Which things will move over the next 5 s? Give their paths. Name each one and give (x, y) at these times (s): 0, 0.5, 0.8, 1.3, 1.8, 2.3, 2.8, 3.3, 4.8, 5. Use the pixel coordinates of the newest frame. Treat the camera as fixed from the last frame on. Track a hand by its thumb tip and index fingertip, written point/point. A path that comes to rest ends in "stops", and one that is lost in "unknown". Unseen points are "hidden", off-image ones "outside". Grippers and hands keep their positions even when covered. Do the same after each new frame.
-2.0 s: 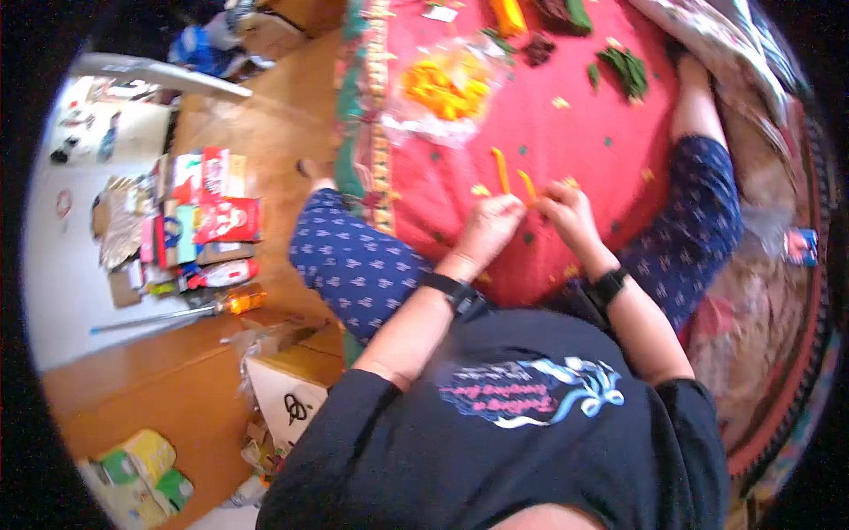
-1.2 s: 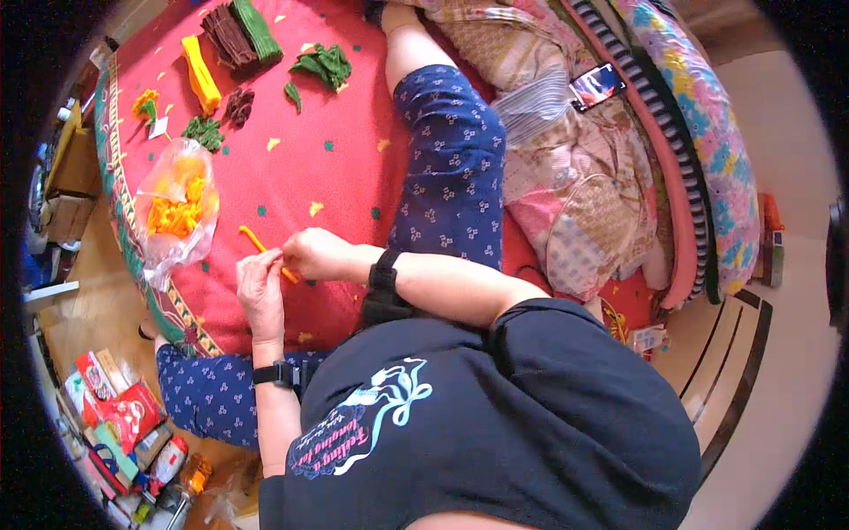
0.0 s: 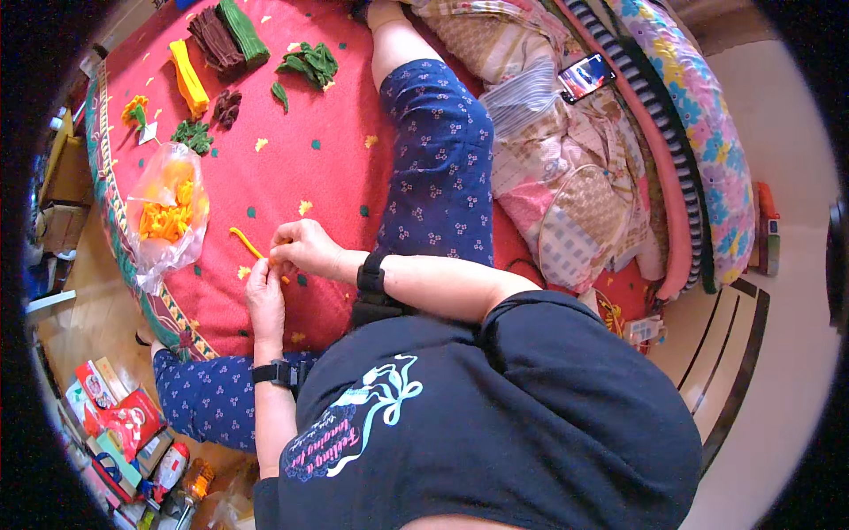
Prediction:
left hand: (277, 264)/(279, 263) (273, 266)/(274, 269) (276, 269)/(272, 265) (274, 266)/(268, 257) (269, 266)/(266, 264) (265, 260)/(268, 256) (261, 256)/(267, 257) (274, 256)/(279, 255) (277, 266)/(285, 269) (274, 266)/(279, 261)

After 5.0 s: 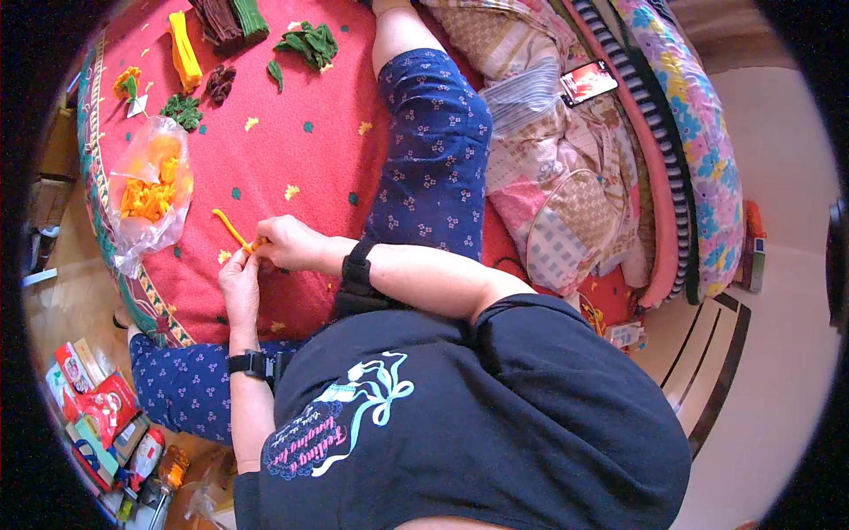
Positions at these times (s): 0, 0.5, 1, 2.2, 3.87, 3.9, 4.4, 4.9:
left hand: (255, 251)/(262, 246) (257, 250)/(263, 244) (247, 245)/(252, 242) (241, 251)/(246, 252) (251, 252)/(256, 257) (252, 252)/(258, 257) (241, 242)/(255, 244) (248, 244)/(254, 244)

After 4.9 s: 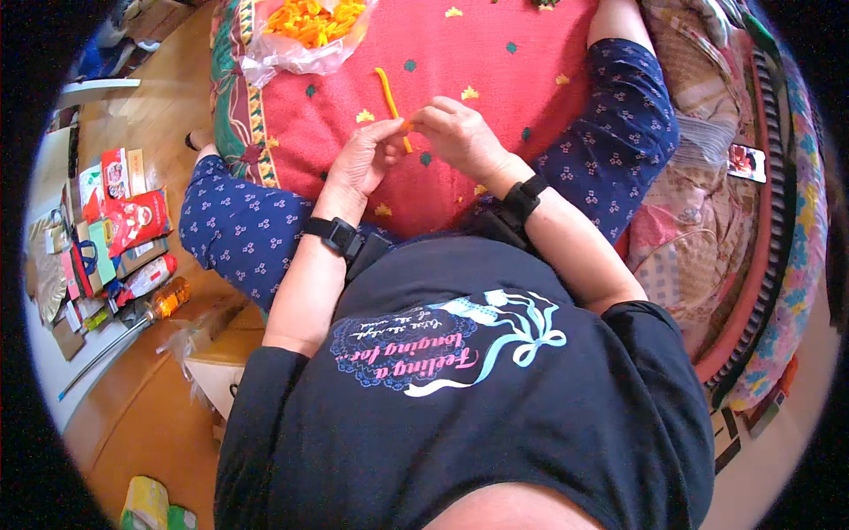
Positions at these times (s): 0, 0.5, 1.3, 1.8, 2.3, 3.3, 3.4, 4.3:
yellow pipe cleaner: (406, 127) hidden hidden hidden (398, 132) outside hidden hidden
yellow pipe cleaner: (393, 109) (393, 109) (393, 109) (393, 109) (393, 109) (393, 109) (393, 109) (392, 127)
left hand: (395, 119)/(401, 123) (394, 130)/(394, 135) (384, 122)/(392, 127) (392, 132)/(396, 138) (391, 127)/(393, 134) (381, 109)/(397, 114) (378, 110)/(393, 114) (387, 127)/(384, 112)
right hand: (427, 131)/(420, 122) (408, 132)/(405, 141) (407, 125)/(407, 122) (403, 135)/(406, 134) (408, 129)/(410, 125) (350, 15)/(351, 4) (353, 15)/(353, 1) outside

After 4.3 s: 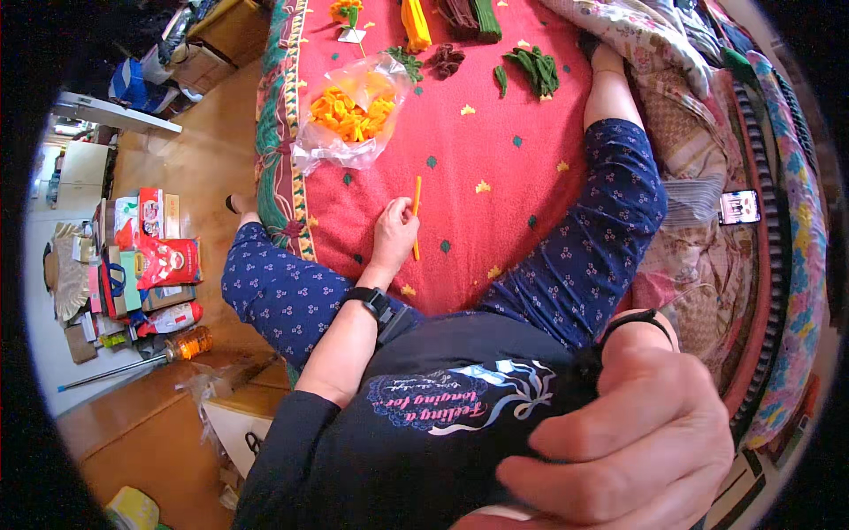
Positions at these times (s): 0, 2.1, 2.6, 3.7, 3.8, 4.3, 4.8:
yellow pipe cleaner: (417, 216) (395, 216) (400, 215) (414, 199) (413, 198) (414, 203) (419, 205)
left hand: (413, 215)/(409, 201) (348, 195)/(355, 190) (353, 191)/(365, 189) (396, 185)/(402, 180) (394, 185)/(401, 179) stops
right hand: outside (422, 216)/(412, 215) (416, 215)/(408, 212) (420, 199)/(422, 191) (419, 201)/(421, 191) (420, 205)/(422, 199) (427, 204)/(426, 199)

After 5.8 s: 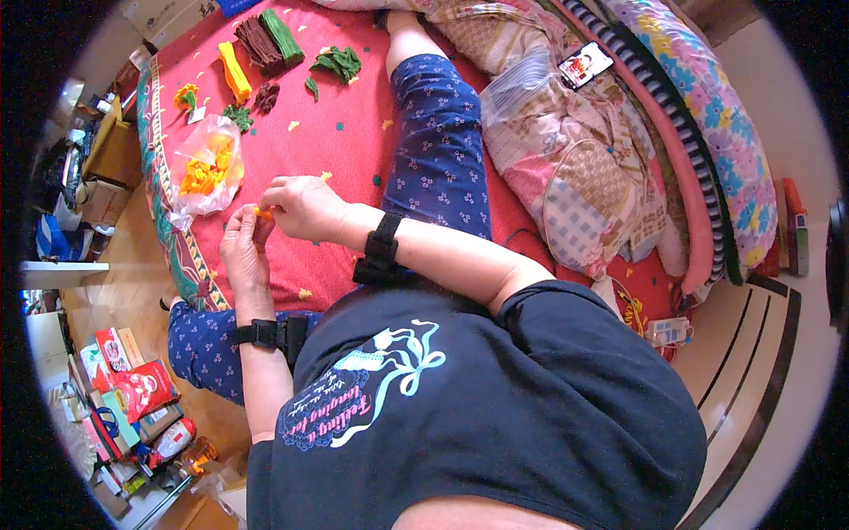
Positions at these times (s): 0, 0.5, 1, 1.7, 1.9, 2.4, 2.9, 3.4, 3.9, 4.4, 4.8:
yellow pipe cleaner: (263, 213) hidden hidden (288, 190) (289, 206) (289, 198) (282, 205) (283, 198) (295, 185) (287, 199) (289, 201)
left hand: (246, 211)/(251, 207) (252, 211)/(257, 209) (265, 211)/(270, 209) (272, 200)/(284, 199) (279, 207)/(294, 203) (283, 213)/(295, 206) (271, 217)/(286, 206) (274, 217)/(279, 204) (283, 200)/(293, 198) (274, 206)/(287, 208) (274, 203)/(283, 203)
right hand: (273, 214)/(274, 211) (274, 213)/(277, 210) (277, 220)/(282, 222) (289, 186)/(292, 185) (289, 187)/(291, 187) (287, 184)/(288, 186) (279, 193)/(282, 191) (285, 184)/(285, 184) (299, 172)/(299, 171) (297, 188)/(300, 190) (302, 193)/(302, 194)

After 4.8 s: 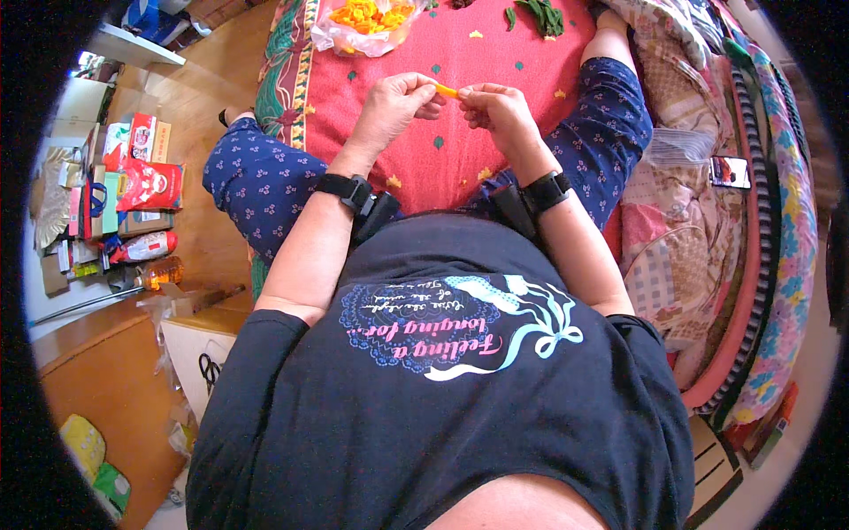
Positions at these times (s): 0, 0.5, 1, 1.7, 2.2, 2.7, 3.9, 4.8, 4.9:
yellow pipe cleaner: (447, 91) (443, 102) (462, 115) (469, 95) (466, 99) hidden (428, 116) (448, 91) (443, 98)
left hand: (434, 83)/(440, 90) (445, 100)/(447, 105) (438, 102)/(442, 107) (440, 88)/(454, 103) (450, 104)/(450, 106) (433, 99)/(438, 105) (419, 108)/(421, 114) (431, 108)/(431, 101) (435, 99)/(439, 86)
right hand: (464, 94)/(461, 95) (460, 100)/(457, 104) (456, 110)/(452, 108) (463, 100)/(462, 95) (457, 99)/(456, 109) (447, 111)/(449, 100) (440, 109)/(438, 104) (441, 103)/(440, 108) (442, 114)/(447, 114)

